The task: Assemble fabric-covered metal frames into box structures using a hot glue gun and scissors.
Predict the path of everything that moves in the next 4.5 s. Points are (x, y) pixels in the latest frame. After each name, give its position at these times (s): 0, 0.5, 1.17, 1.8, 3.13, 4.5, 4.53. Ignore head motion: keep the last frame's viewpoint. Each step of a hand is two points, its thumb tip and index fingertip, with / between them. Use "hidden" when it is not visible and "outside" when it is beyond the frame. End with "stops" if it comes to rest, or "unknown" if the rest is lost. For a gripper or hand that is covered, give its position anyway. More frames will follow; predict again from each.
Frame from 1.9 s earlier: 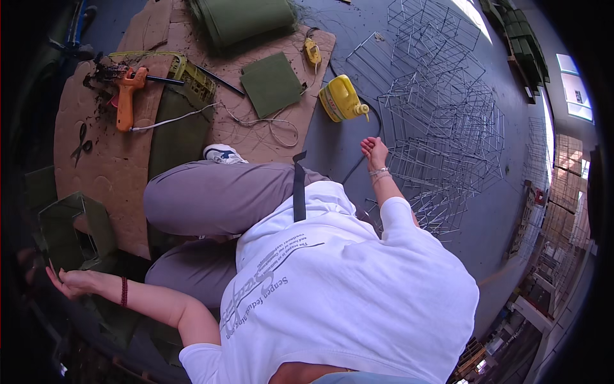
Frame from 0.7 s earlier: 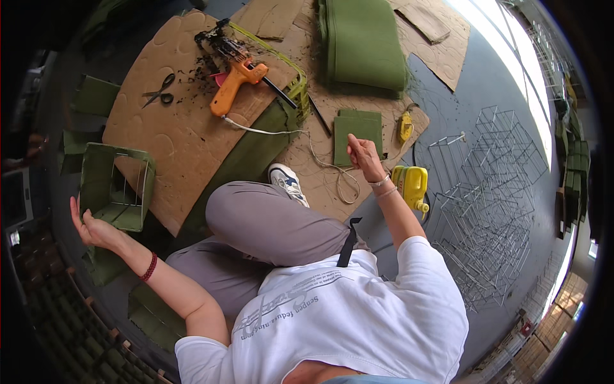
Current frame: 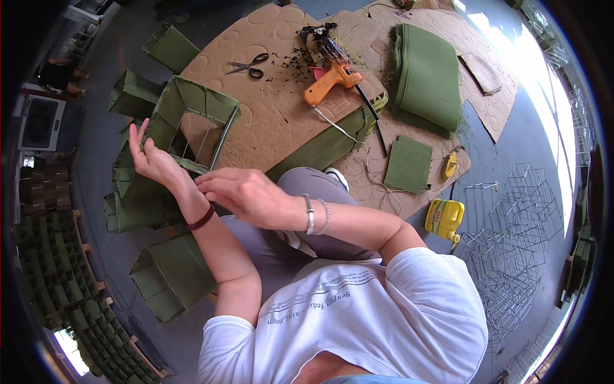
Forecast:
green fabric-covered wire frame box: (195, 125) (195, 125) (193, 129) (198, 134) (206, 149) stops
orange hot glue gun: (334, 73) (340, 73) (349, 62) (338, 56) (289, 182) (280, 181) (282, 181)
left hand: (147, 141)/(136, 123) (149, 146)/(138, 128) (163, 130)/(147, 119) (165, 143)/(152, 122) (169, 158)/(156, 138) stops
right hand: (214, 191)/(216, 175) (336, 75)/(329, 80) (338, 66)/(335, 62) (335, 70)/(324, 61) (290, 217)/(287, 204) (281, 216)/(278, 202) (283, 217)/(279, 202)

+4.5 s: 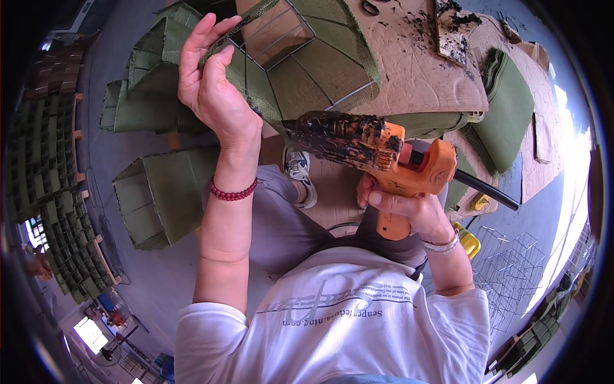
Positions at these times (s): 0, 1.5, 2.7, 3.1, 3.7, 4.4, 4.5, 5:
green fabric-covered wire frame box: (303, 60) (301, 57) (304, 54) (307, 56) (313, 55) (318, 53) (320, 52) (328, 47)
orange hot glue gun: (390, 159) (417, 164) (433, 153) (434, 157) (447, 150) (456, 143) (458, 144) (465, 139)
left hand: (225, 51)/(214, 16) (229, 44)/(217, 10) (236, 43)/(226, 6) (238, 43)/(232, 5) unknown
right hand: (367, 201)/(367, 179) (397, 201)/(401, 174) (408, 192)/(413, 157) (410, 198)/(414, 171) (422, 185)/(429, 152) (428, 177)/(436, 157) (427, 177)/(436, 158) (435, 167)/(442, 155)

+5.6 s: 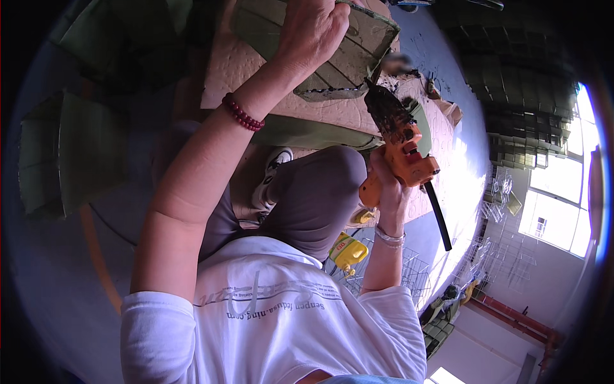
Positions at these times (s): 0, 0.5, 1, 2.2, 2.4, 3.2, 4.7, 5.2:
green fabric-covered wire frame box: (341, 53) (340, 54) (337, 51) (307, 22) (324, 23) (310, 24) stops
orange hot glue gun: (400, 142) (406, 138) (407, 148) (368, 84) (380, 92) stops
left hand: (336, 1)/outside outside outside outside outside outside (388, 180)/(399, 172) (386, 182)/(401, 176)
right hand: (372, 158)/(377, 152) (379, 152)/(385, 144) (381, 162)/(386, 151) (362, 89)/(348, 99) (372, 74)/(351, 67) (417, 134)/(413, 119) (348, 263)/(335, 263) (347, 263)/(338, 268)

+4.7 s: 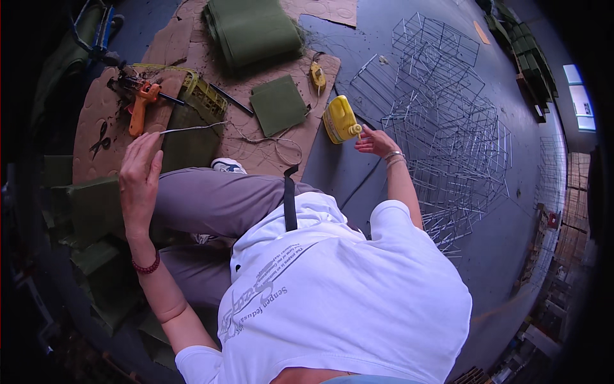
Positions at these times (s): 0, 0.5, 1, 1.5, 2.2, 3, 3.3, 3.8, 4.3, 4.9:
green fabric-covered wire frame box: (84, 209) (84, 209) (84, 209) (84, 209) (84, 209) (79, 219) (77, 219) (76, 214) (81, 225) (78, 211)
left hand: (157, 153)/(154, 134) (147, 170)/(140, 154) (95, 197)/(64, 174) (90, 237)/(52, 198) (115, 217)/(105, 221) (110, 230)/(98, 224) (102, 230)/(91, 225) (88, 223)/(78, 217) (68, 229)/(56, 224) (91, 224)/(85, 220)
right hand: (363, 124)/(360, 137) (369, 122)/(372, 133) (86, 153)/(73, 151) (66, 159)/(54, 154) (90, 176)/(92, 172) (110, 210)/(95, 219) (102, 206)/(86, 215) (88, 204)/(82, 210) (77, 201)/(70, 202) (96, 201)/(74, 204)

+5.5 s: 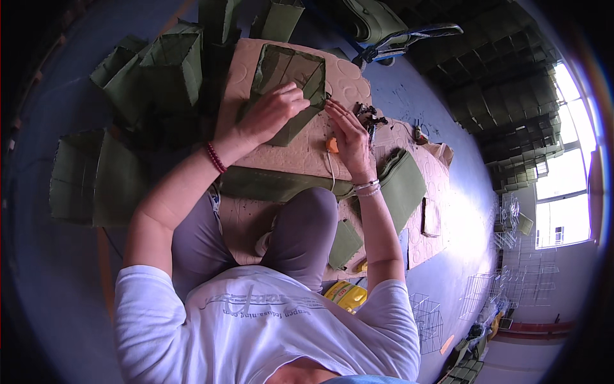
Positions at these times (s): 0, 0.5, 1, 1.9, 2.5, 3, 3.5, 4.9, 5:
green fabric-covered wire frame box: (288, 88) (286, 92) (285, 87) (285, 91) (288, 95) (290, 93) (291, 88) (275, 88) (274, 89)
left hand: (298, 112)/(306, 103) (292, 117)/(297, 114) (301, 118)/(306, 111) (296, 111)/(294, 106) (300, 100)/(299, 94) (303, 100)/(298, 98) (266, 116)/(278, 105) (275, 109)/(275, 106) (276, 108)/(275, 106)
right hand: (332, 123)/(327, 107) (315, 126)/(309, 114) (331, 112)/(323, 101) (330, 115)/(320, 103) (337, 80)/(324, 66) (326, 114)/(315, 102) (310, 122)/(303, 104) (286, 120)/(293, 110) (285, 122)/(292, 110)

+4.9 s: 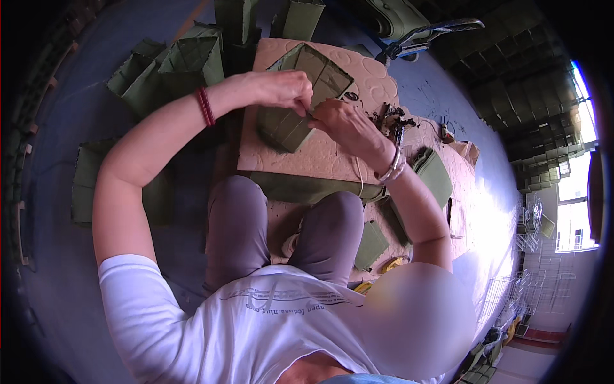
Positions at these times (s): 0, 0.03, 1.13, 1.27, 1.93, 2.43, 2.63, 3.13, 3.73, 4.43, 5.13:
green fabric-covered wire frame box: (302, 96) (302, 96) (302, 89) (303, 89) (311, 94) (312, 93) (318, 102) (310, 102) (317, 102) stops
left hand: (303, 116)/(302, 112) (304, 115)/(302, 112) (290, 111)/(299, 94) (292, 112)/(299, 101) (319, 132)/(310, 121) (318, 112)/(311, 105) (307, 120)/(310, 101) (309, 105)/(312, 93) (310, 115)/(309, 108) (327, 111)/(322, 103) (330, 111)/(324, 105)
right hand: (314, 127)/(321, 116) (313, 129)/(320, 116) (298, 117)/(299, 102) (301, 115)/(303, 106) (325, 129)/(327, 109) (328, 109)/(330, 101) (322, 121)/(326, 114) (317, 106)/(318, 99) (327, 111)/(331, 115) (336, 107)/(329, 102) (362, 87)/(343, 91)

